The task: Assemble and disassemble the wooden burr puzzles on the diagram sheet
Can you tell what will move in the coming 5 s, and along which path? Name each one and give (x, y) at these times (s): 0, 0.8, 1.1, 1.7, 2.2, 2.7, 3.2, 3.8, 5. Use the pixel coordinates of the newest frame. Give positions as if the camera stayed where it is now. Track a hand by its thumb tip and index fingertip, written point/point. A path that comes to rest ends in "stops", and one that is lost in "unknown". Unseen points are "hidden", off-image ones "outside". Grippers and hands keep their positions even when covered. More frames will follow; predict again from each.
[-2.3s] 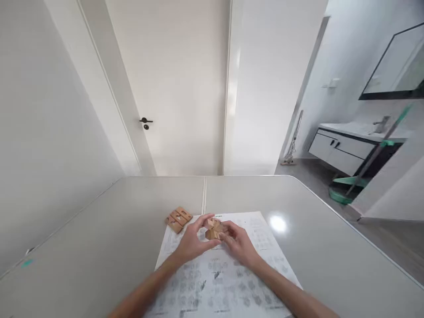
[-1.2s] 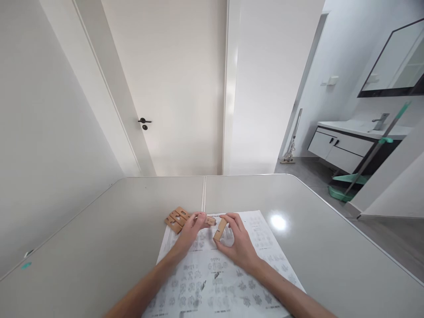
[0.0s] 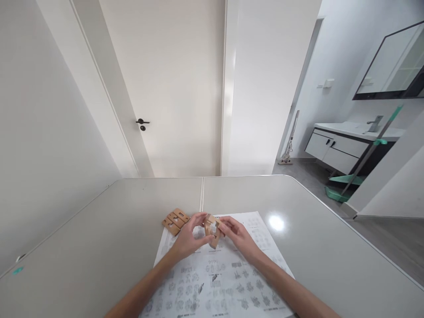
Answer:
notched wooden block: (215, 239) (223, 241) (221, 239) (215, 236) (201, 228) (194, 232) (195, 228) stops
notched wooden block: (213, 222) (217, 238) (215, 238) (210, 236) (196, 229) (189, 233) (189, 229) stops
notched wooden block: (208, 226) (209, 238) (210, 238) (205, 236) (191, 230) (185, 234) (184, 231) stops
left hand: (213, 237)/(209, 215) (217, 257)/(218, 227) (221, 257)/(220, 227) (217, 250)/(215, 224) (203, 238)/(203, 219) (196, 238)/(199, 226) (179, 213)/(185, 211) (178, 214)/(181, 217) (175, 212)/(175, 219)
right hand: (223, 224)/(217, 224) (224, 226)/(224, 232) (223, 226)/(221, 229) (221, 229)/(219, 227) (221, 231)/(219, 228) stops

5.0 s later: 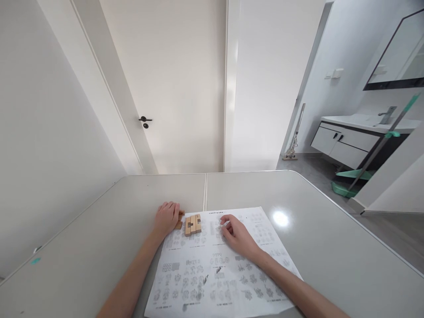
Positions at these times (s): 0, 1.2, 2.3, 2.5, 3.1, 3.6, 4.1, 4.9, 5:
notched wooden block: (193, 224) (193, 224) (193, 224) (193, 224) (193, 224) (193, 224) (193, 224) (171, 220) (173, 220)
notched wooden block: (188, 226) (188, 226) (188, 226) (188, 226) (188, 226) (188, 226) (188, 226) (166, 224) (167, 223)
flat slotted wooden piece: (178, 224) (177, 219) (179, 217) (178, 219) (223, 226) (234, 225) (241, 211) (237, 213) (237, 213)
flat slotted wooden piece: (182, 213) (179, 210) (180, 210) (179, 211) (221, 213) (222, 208) (211, 216) (191, 209) (194, 211)
flat wooden piece with T-slot: (180, 218) (178, 215) (180, 213) (179, 214) (221, 218) (219, 214) (209, 221) (188, 222) (191, 222)
left hand: (179, 207)/(179, 214) (177, 204)/(173, 215) (178, 204)/(174, 215) (178, 204)/(173, 216) (220, 204)/(211, 223) (216, 194)/(220, 218) (209, 201)/(217, 209) (189, 195)/(195, 208) (199, 197)/(203, 212)
right hand: (224, 227)/(222, 224) (224, 228)/(222, 225) (224, 227)/(222, 222) (224, 228)/(221, 222) (216, 233)/(212, 229) (230, 213)/(232, 226) (242, 202)/(244, 216) (241, 207)/(244, 219) (241, 205)/(246, 219)

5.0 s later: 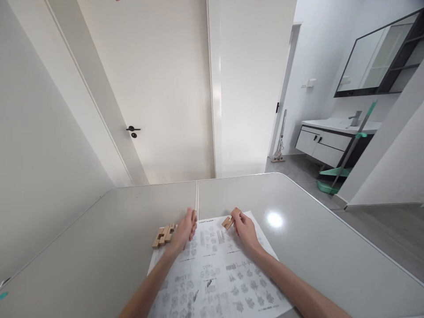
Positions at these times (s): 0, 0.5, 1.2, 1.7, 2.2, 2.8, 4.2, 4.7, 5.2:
flat slotted wooden piece: (229, 222) (236, 214) (233, 216) (227, 214) (227, 214) (226, 211) (220, 218) stops
flat slotted wooden piece: (187, 222) (203, 227) (226, 234) (226, 234) (225, 234) (225, 228) (212, 211) (213, 209) (216, 211)
flat wooden piece with T-slot: (184, 235) (197, 238) (217, 242) (219, 241) (225, 249) stops
left hand: (192, 207)/(196, 223) (236, 233)/(229, 235) (215, 242)/(209, 241) (213, 238)/(211, 244) (223, 245)/(220, 244) (229, 231)/(222, 235) (211, 220)/(215, 210) stops
right hand: (234, 213)/(239, 227) (240, 208)/(244, 221) (237, 210)/(241, 221) (231, 211)/(231, 218) (236, 208)/(233, 220) (232, 210)/(231, 218) (225, 218)/(223, 224) stops

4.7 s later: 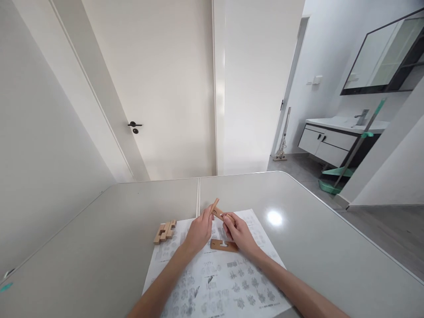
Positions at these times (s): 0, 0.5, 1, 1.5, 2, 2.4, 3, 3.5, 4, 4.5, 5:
flat slotted wooden piece: (221, 215) (221, 215) (220, 216) (217, 211) (218, 211) (217, 210) (208, 206) (206, 206) (214, 210) (216, 212) (220, 216)
flat slotted wooden piece: (214, 206) (217, 207) (215, 205) (222, 210) (224, 212) (223, 211) (208, 202) (207, 202) (213, 213) (215, 214) (218, 217)
flat wooden piece with T-slot: (225, 246) (225, 246) (225, 246) (225, 246) (225, 246) (225, 246) (220, 246) (221, 240) (229, 207) (226, 208) (224, 217)
left hand: (212, 217)/(215, 206) (213, 218)/(217, 206) (209, 218)/(213, 202) (215, 224)/(222, 208) (217, 221)/(224, 211) (215, 221)/(220, 211) (206, 210)/(207, 203) (205, 208)/(208, 205) (220, 222)/(216, 210) (222, 224)/(218, 212) (220, 221)/(214, 202)
right hand: (225, 216)/(222, 222) (225, 216)/(222, 222) (225, 216)/(219, 221) (224, 216)/(223, 227) (224, 217)/(222, 226) (222, 218)/(222, 227) (214, 239)/(216, 233) (214, 240)/(224, 243) (237, 205)/(236, 215) (233, 209)/(233, 216) (229, 214)/(230, 220)

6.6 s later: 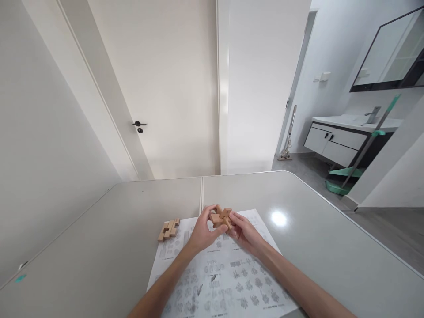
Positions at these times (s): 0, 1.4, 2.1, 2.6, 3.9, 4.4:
notched wooden block: (175, 227) hidden (176, 228) (197, 232) (226, 223) (226, 219)
notched wooden block: (169, 230) hidden (171, 230) (193, 233) (218, 245) (218, 245)
notched wooden block: (163, 231) hidden (167, 231) (188, 233) (212, 223) (215, 226)
flat slotted wooden piece: (222, 219) (234, 204) (247, 209) (246, 213) (252, 211) (252, 211)
flat slotted wooden piece: (221, 218) (236, 203) (247, 206) hidden (252, 211) (252, 211)
flat wooden piece with T-slot: (226, 216) (236, 204) (249, 208) hidden (253, 212) (253, 212)
left hand: (226, 226)/(220, 207) (188, 225)/(187, 207) (181, 236)/(179, 223) (205, 245)/(199, 228) (219, 237)/(214, 214) (224, 238)/(217, 217)
right hand: (232, 213)/(230, 221) (243, 202)/(242, 208) (256, 201)/(254, 207) (247, 205)/(245, 204) (224, 234)/(223, 219) (222, 229)/(225, 213)

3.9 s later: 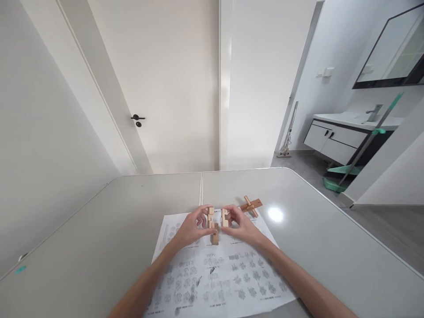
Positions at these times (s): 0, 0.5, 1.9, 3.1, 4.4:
left hand: (217, 231)/(213, 208) (222, 232)/(216, 212) (215, 235)/(216, 213) (226, 231)/(217, 211) (225, 236)/(221, 213)
right hand: (223, 228)/(222, 213) (221, 223)/(224, 207) (216, 234)/(216, 217) (223, 219)/(221, 218) (222, 221)/(225, 219)

